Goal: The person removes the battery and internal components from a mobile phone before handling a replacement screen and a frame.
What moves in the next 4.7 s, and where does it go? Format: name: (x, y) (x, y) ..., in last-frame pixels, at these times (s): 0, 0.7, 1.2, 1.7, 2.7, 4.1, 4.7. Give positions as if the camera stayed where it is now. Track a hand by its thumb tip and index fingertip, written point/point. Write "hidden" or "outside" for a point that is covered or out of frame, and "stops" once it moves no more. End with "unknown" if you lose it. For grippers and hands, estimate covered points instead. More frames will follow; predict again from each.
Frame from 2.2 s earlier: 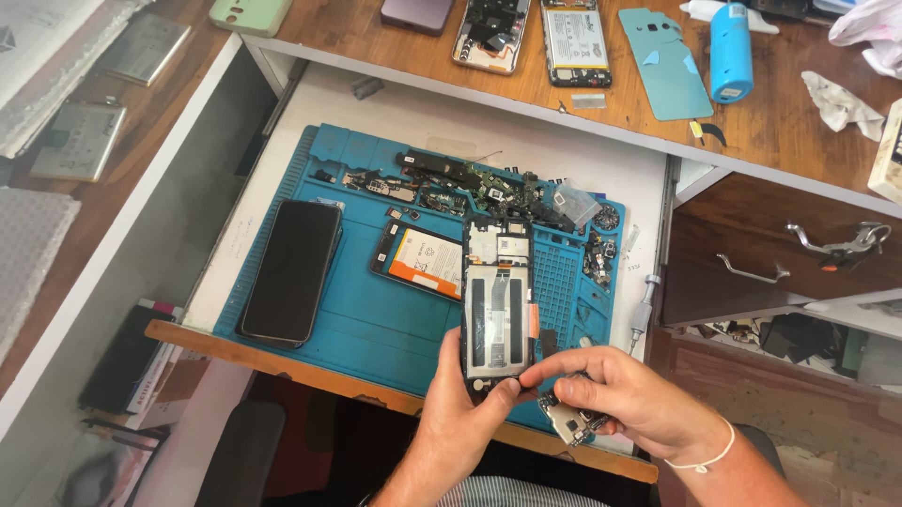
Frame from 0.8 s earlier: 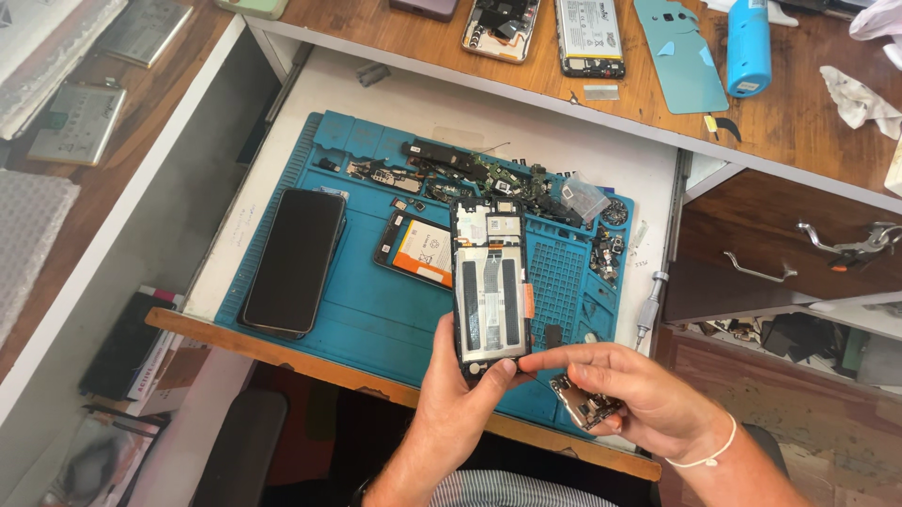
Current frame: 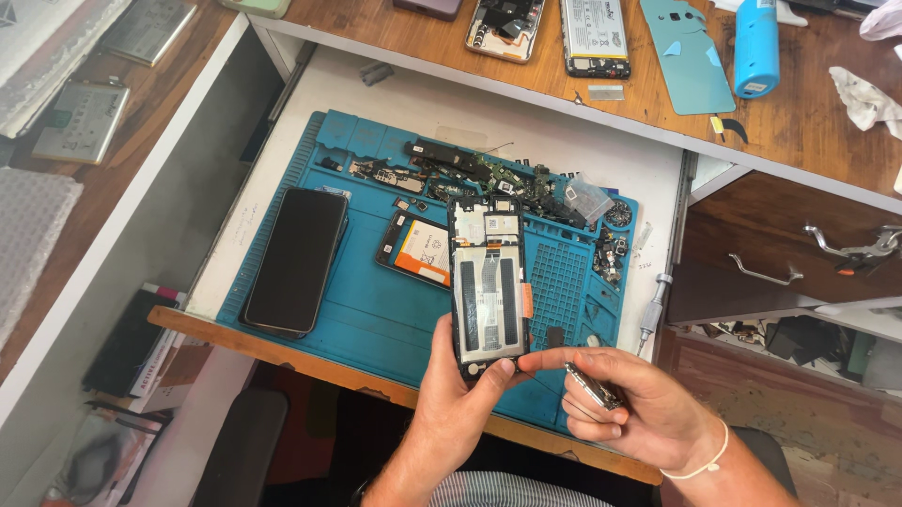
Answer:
phone mid-frame chassis: (488, 289) (483, 283) (445, 283) (320, 278) (358, 273) stops
small phone motherboard: (592, 386) (585, 386) (572, 364) (480, 193) (425, 233) stops
opened phone with orange-and-white battery: (420, 249) (420, 249) (420, 249) (420, 249) (420, 249) (445, 254) (437, 240)
left hand: (504, 356)/(484, 314) (500, 354)/(478, 310) (470, 344)/(451, 304) (370, 319)/(334, 292) (386, 323)/(361, 284) (385, 325)/(364, 287) (387, 322)/(368, 287)
right hand: (581, 352)/(530, 367) (578, 353)/(522, 367) (591, 355)/(549, 353) (495, 207)/(482, 193) (517, 293)/(508, 282) (489, 306)/(501, 231) (485, 289)/(500, 213)

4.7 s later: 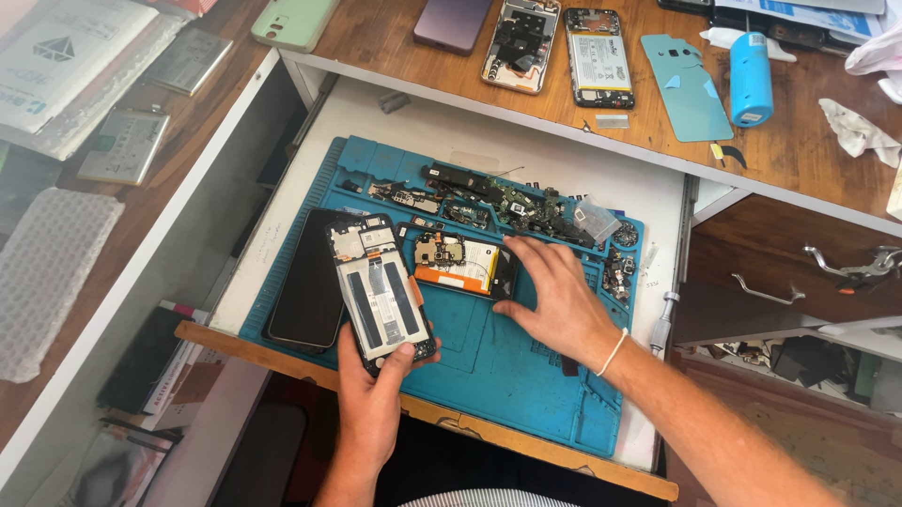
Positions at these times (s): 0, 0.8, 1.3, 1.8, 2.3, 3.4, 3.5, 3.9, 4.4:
phone mid-frame chassis: (381, 293) (534, 339) (529, 356) (515, 338) (507, 357) (513, 378) (518, 378) (517, 382) (525, 397)
left hand: (404, 341)/(385, 306) (542, 412)/(523, 353) (476, 337)/(540, 332) (485, 348)/(534, 344) (504, 382)/(524, 324) (524, 401)/(517, 327) (525, 400)/(515, 324) (530, 406)/(519, 327) (533, 419)/(535, 340)
right hand: (496, 310)/(512, 237) (571, 370)/(570, 314) (567, 368)/(565, 339) (505, 383)/(520, 344) (524, 379)/(529, 383) (555, 407)/(562, 366) (545, 435)/(561, 381) (563, 424)/(566, 420) (592, 385)/(597, 388)

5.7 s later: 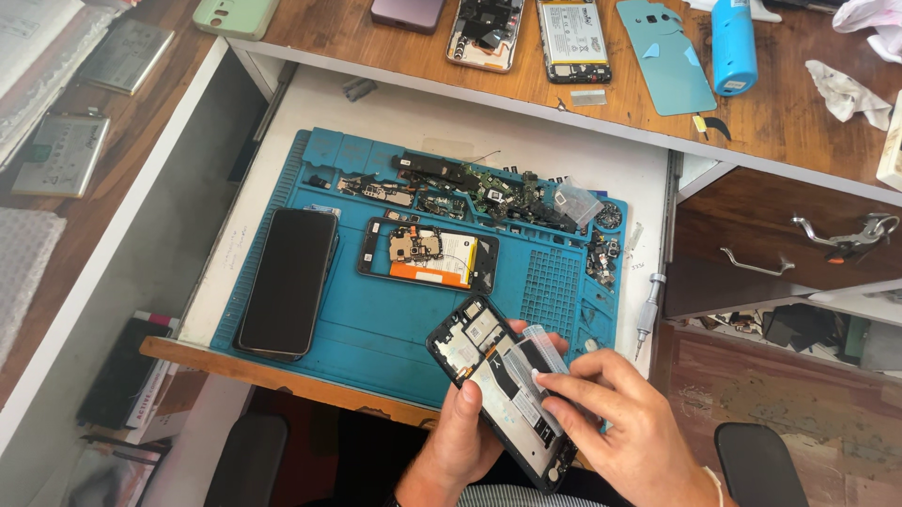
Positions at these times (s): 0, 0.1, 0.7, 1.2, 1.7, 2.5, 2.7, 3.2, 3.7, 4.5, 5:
phone mid-frame chassis: (505, 390) (507, 392) (516, 396) (504, 387) (493, 371) (485, 361) (487, 365) (490, 370) (506, 367) (522, 382) (496, 383)
cracked display panel: hidden hidden hidden hidden hidden hidden hidden hidden hidden (522, 382) (496, 383)
left hand: (465, 382)/(521, 325) (466, 382)/(523, 325) (449, 363)/(538, 340) (444, 344)/(532, 332) (419, 331)/(513, 309) (413, 318)/(503, 301) (416, 321)/(505, 303) (420, 324)/(513, 307) (447, 336)/(516, 312) (445, 325)/(515, 309) (425, 319)/(513, 312)
right hand: (550, 408)/(543, 378) (551, 406)/(541, 378) (550, 380)/(547, 346) (526, 390)/(530, 375) (592, 458)/(593, 440) (555, 440)/(553, 420) (541, 449)/(542, 416) (545, 437)/(550, 402) (517, 462)/(553, 348) (580, 406)/(518, 383) (579, 362)/(568, 352)

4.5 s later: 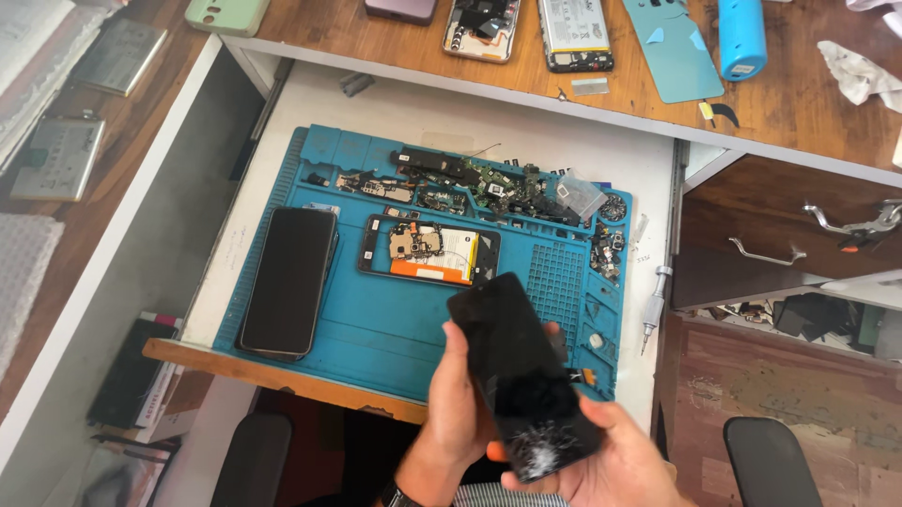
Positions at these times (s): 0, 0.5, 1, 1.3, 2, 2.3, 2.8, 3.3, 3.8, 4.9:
phone mid-frame chassis: (524, 376) (497, 378) (505, 384) (512, 384) (526, 391) (530, 394) (533, 400) (538, 408) (546, 412) (569, 464)
cracked display panel: (524, 376) (497, 378) (505, 384) (512, 384) (526, 391) (530, 394) (533, 400) (538, 408) (546, 412) (569, 464)
thin metal pry blade: (589, 86) (589, 86) (582, 92) (569, 193) hidden hidden hidden hidden (551, 324) (563, 412)
left hand: (444, 320)/(516, 303) (424, 314)/(514, 306) (440, 314)/(531, 314) (450, 312)/(536, 312) (483, 323)/(533, 294) (489, 325)/(525, 288) (498, 329)/(531, 292) (508, 335)/(547, 303) (514, 343)/(570, 328) (566, 462)/(528, 402)
right hand: (584, 400)/(521, 377) (584, 355)/(572, 345) (586, 115)/(591, 93) (582, 196)/(591, 194) (532, 311)/(518, 295) (533, 314)/(529, 296) (544, 326)/(530, 304) (552, 333)/(540, 312) (562, 328)/(546, 313) (574, 418)/(556, 405)

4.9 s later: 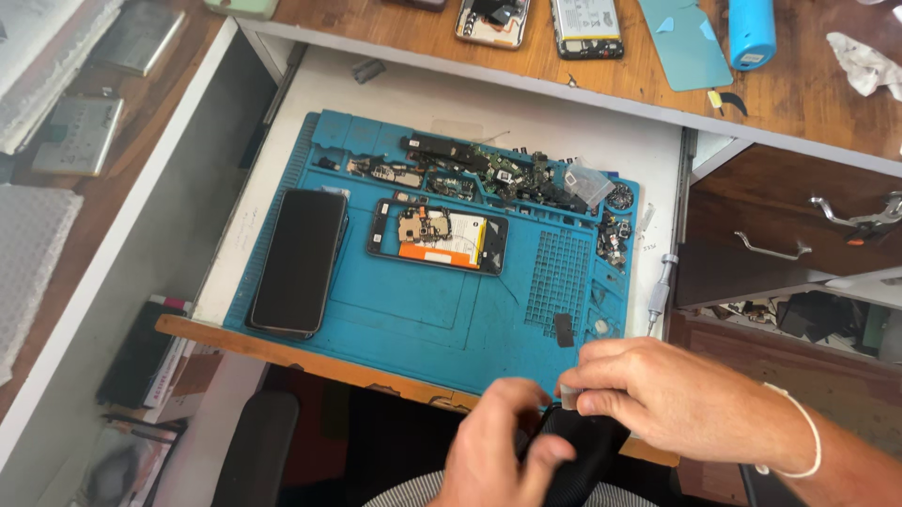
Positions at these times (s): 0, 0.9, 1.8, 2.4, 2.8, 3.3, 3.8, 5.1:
phone mid-frame chassis: (575, 453) (573, 446) (578, 474) (591, 476) (589, 467) (578, 454) (570, 450) (557, 434)
cracked display panel: (575, 453) (573, 446) (578, 478) (591, 483) (589, 491) (577, 483) (580, 475) (533, 487)
left hand: (572, 451)/(535, 394) (619, 482)/(537, 410) outside/(554, 423) (555, 452)/(547, 440) (548, 449)/(538, 442) (547, 436)/(536, 434) (552, 440)/(548, 426) (554, 483)/(539, 480)
right hand: (580, 409)/(562, 397) (621, 455)/(599, 410) (612, 467)/(600, 458) (633, 482)/(598, 442) (618, 492)/(603, 441) (599, 485)/(574, 468) (588, 472)/(572, 457) (596, 437)/(582, 420)

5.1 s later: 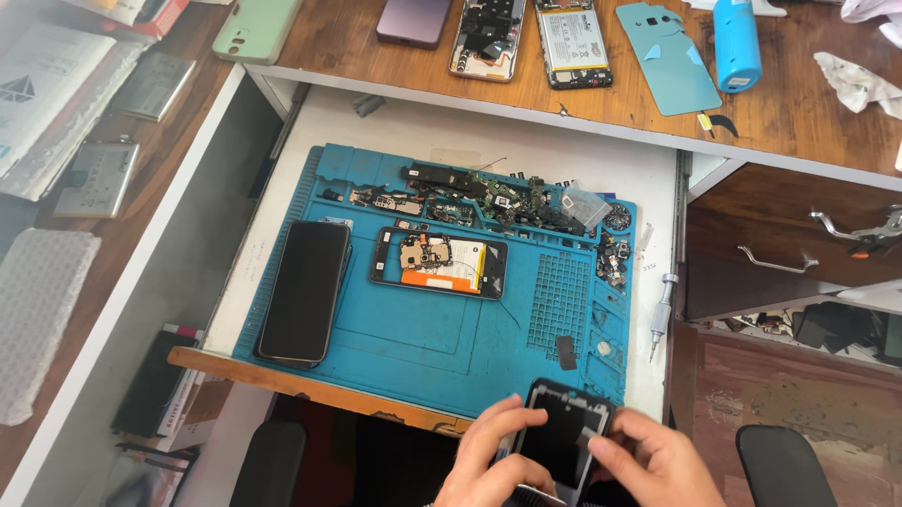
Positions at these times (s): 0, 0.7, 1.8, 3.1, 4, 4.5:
phone mid-frame chassis: (561, 441) (590, 350) (625, 335) (654, 311) (684, 308) (791, 326)
cracked display panel: (533, 496) (509, 474) (431, 465) (381, 363) (376, 345) (406, 409)
left hand: (554, 491)/(540, 489) (499, 472)/(486, 449) (386, 455)/(432, 417) (353, 354)/(334, 355) (473, 356)/(459, 365) (373, 416)/(368, 441)
right hand: (599, 443)/(585, 426) (646, 347)/(626, 338) (686, 318)/(678, 323) (722, 301)/(715, 312) (754, 304)/(743, 309) (879, 356)/(877, 369)

